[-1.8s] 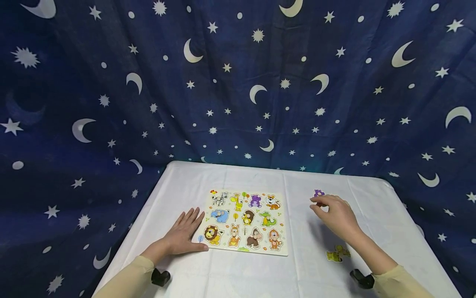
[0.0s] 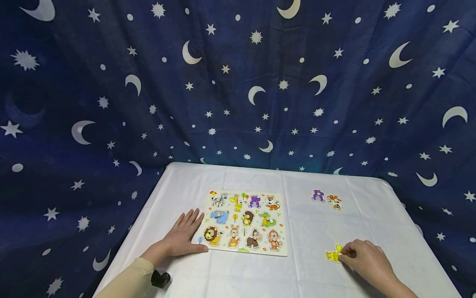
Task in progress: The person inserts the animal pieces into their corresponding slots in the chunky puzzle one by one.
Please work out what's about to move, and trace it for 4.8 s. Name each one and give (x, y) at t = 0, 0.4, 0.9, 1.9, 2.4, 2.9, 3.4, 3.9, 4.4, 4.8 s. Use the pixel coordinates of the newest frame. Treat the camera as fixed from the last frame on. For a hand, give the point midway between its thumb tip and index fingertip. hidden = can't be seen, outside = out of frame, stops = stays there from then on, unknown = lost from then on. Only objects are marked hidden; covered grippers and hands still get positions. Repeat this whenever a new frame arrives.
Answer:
yellow giraffe puzzle piece: (335, 254) (335, 254) (335, 254) (331, 241) (308, 222) (277, 209) (260, 205) (248, 201) (239, 202) (237, 202)
right hand: (344, 259) (344, 260) (344, 260) (340, 244) (314, 223) (284, 210) (264, 204) (252, 200) (243, 200) (241, 200)

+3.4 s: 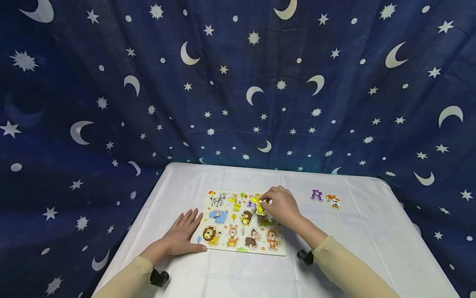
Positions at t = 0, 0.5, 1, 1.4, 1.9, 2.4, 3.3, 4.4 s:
yellow giraffe puzzle piece: (258, 204) (246, 201) (237, 202) stops
right hand: (263, 204) (251, 200) (242, 200) stops

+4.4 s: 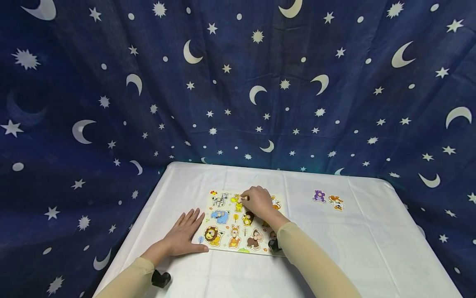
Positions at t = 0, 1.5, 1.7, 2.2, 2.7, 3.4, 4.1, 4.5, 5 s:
purple hippo puzzle piece: (319, 196) (319, 196) (319, 196) (319, 196) (318, 195) (318, 195) (317, 196) (316, 195) (310, 192)
right hand: (243, 200) (305, 189) (314, 190) (326, 193) (325, 197) (325, 196) (325, 197) (324, 196) (316, 192)

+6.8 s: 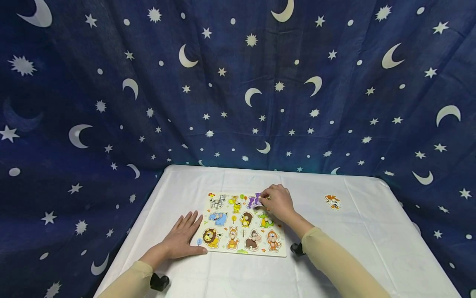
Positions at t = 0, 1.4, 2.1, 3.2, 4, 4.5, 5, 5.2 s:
right hand: (262, 200) (256, 203) (255, 203) (255, 203) (268, 195) (280, 194) (302, 194) (313, 195)

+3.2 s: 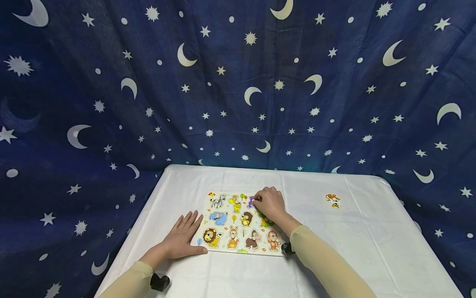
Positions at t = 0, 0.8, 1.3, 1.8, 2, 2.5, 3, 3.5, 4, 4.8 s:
right hand: (255, 202) (268, 194) (280, 193) (302, 193) (313, 194) (336, 198) (341, 201) (339, 201) (340, 202) (331, 200)

